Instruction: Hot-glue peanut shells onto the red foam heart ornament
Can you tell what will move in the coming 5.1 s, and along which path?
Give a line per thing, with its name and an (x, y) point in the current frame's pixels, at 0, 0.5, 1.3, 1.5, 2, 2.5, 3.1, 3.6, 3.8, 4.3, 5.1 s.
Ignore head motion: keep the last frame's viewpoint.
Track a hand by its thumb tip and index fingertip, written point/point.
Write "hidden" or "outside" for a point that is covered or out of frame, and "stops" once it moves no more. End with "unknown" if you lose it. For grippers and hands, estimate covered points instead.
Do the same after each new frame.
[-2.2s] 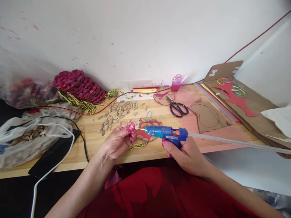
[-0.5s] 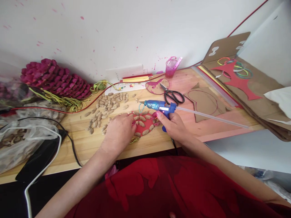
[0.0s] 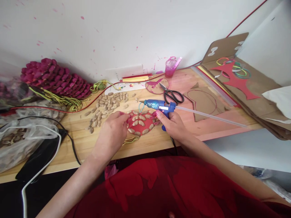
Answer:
blue hot glue gun: (161, 107) (161, 107) (161, 107) (160, 107) (160, 110) (151, 113) stops
left hand: (127, 120)/(132, 121) (133, 133)/(142, 123) (135, 134)/(143, 125) (134, 134)/(143, 125) (133, 132)/(142, 124) (137, 133)/(144, 124) (138, 132)/(145, 125) (138, 132)/(145, 124) (134, 131)/(143, 124) (134, 127)/(142, 124) (138, 129)/(143, 124)
right hand: (155, 111)/(154, 115) (155, 111)/(154, 116) (155, 111)/(154, 118) (155, 111)/(154, 117) (154, 116)/(151, 117) (148, 119)/(141, 115) (147, 119)/(140, 115) (147, 118)/(140, 115) (147, 118)/(141, 115) (148, 117)/(142, 113) (148, 117)/(147, 121)

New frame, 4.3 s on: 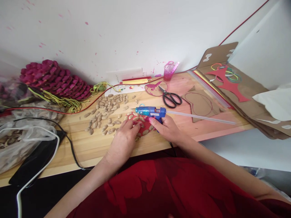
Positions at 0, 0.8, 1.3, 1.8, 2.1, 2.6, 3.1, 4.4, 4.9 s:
blue hot glue gun: (151, 112) (152, 113) (151, 112) (159, 108) (160, 107) stops
peanut shell: hidden hidden hidden hidden hidden hidden hidden (116, 114) (133, 125)
left hand: (134, 128)/(142, 125) (138, 130)/(143, 125) (139, 130)/(141, 125) (125, 129)/(133, 120) (105, 125)/(109, 122) (96, 125)/(101, 123) (110, 116)/(116, 115) (115, 114)/(117, 116) (131, 124)/(132, 128)
right hand: (149, 118)/(142, 114) (149, 118)/(147, 122) (149, 118)/(146, 121) (154, 114)/(153, 120) (156, 111)/(155, 120) (159, 108)/(157, 115) stops

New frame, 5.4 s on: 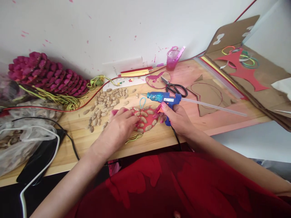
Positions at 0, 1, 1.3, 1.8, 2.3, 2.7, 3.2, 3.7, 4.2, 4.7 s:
blue hot glue gun: (165, 99) (165, 98) (166, 98) (168, 98) (170, 98) (168, 98) (167, 97) (166, 97) (168, 102) (160, 121)
peanut shell: (140, 124) (140, 125) (140, 125) (140, 125) (140, 125) (140, 125) (141, 124) (141, 124) (135, 121) (121, 116)
left hand: (136, 120)/(136, 125) (125, 121)/(128, 120) (128, 124)/(127, 131) (126, 130)/(127, 132) (123, 131)/(122, 138) (132, 125)/(132, 128) (138, 123)/(137, 127) (139, 123)/(139, 128) (136, 121)/(135, 119) (120, 123)/(124, 121)
right hand: (161, 102)/(160, 113) (160, 101)/(160, 110) (161, 101)/(160, 109) (163, 102)/(162, 105) (165, 102)/(163, 106) (163, 101)/(162, 109) (161, 101)/(160, 109) (161, 101)/(161, 110) (163, 107)/(161, 117) (154, 132)/(154, 140)

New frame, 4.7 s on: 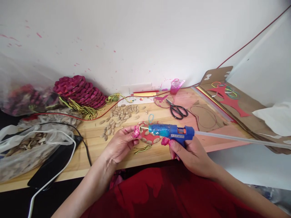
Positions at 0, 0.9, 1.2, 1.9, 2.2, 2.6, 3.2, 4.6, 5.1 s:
blue hot glue gun: (172, 133) (169, 135) (169, 134) (168, 134) (167, 134) (168, 137) (167, 137) (170, 134) (172, 122)
peanut shell: (141, 127) (137, 130) (138, 131) (137, 131) (137, 130) (135, 129) (136, 130) (138, 129) (148, 135)
left hand: (141, 132)/(140, 132) (139, 134)/(138, 133) (139, 134)/(138, 133) (137, 134)/(136, 132) (137, 134)/(136, 132) (136, 133)/(134, 130) (138, 134)/(135, 131) (139, 133)/(137, 130) (145, 135)/(148, 138)
right hand: (168, 140)/(166, 148) (165, 142)/(165, 152) (165, 142)/(165, 152) (164, 142)/(165, 151) (164, 141)/(164, 151) (165, 145)/(165, 153) (164, 145)/(164, 153) (166, 141)/(170, 151) (168, 126)/(166, 133)

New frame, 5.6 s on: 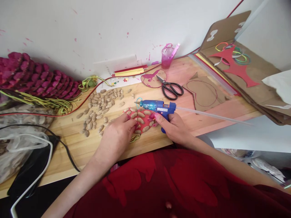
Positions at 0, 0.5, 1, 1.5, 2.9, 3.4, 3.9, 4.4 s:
left hand: (134, 125)/(136, 128) (135, 124)/(135, 129) (134, 125)/(137, 129) (134, 124)/(135, 128) (134, 124)/(141, 126) (123, 128)/(132, 123) (142, 141)/(141, 128) (143, 139)/(141, 129)

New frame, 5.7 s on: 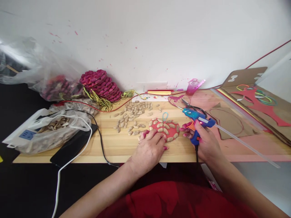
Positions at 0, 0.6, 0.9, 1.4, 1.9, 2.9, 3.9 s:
blue hot glue gun: (199, 118) (200, 119) (199, 119) (193, 120) (192, 121) (195, 121) (196, 120)
left hand: (166, 146)/(165, 140) (120, 126)/(123, 122) (130, 132)/(131, 132) (129, 130)/(129, 131) (128, 131)/(129, 132) (149, 141)/(152, 145) (140, 111)/(143, 112)
right hand: (194, 120)/(188, 124) (195, 121)/(189, 123) (194, 120)/(187, 125) (189, 123)/(183, 127) (188, 125)/(183, 131) (189, 123)/(184, 127) (190, 123)/(184, 130)

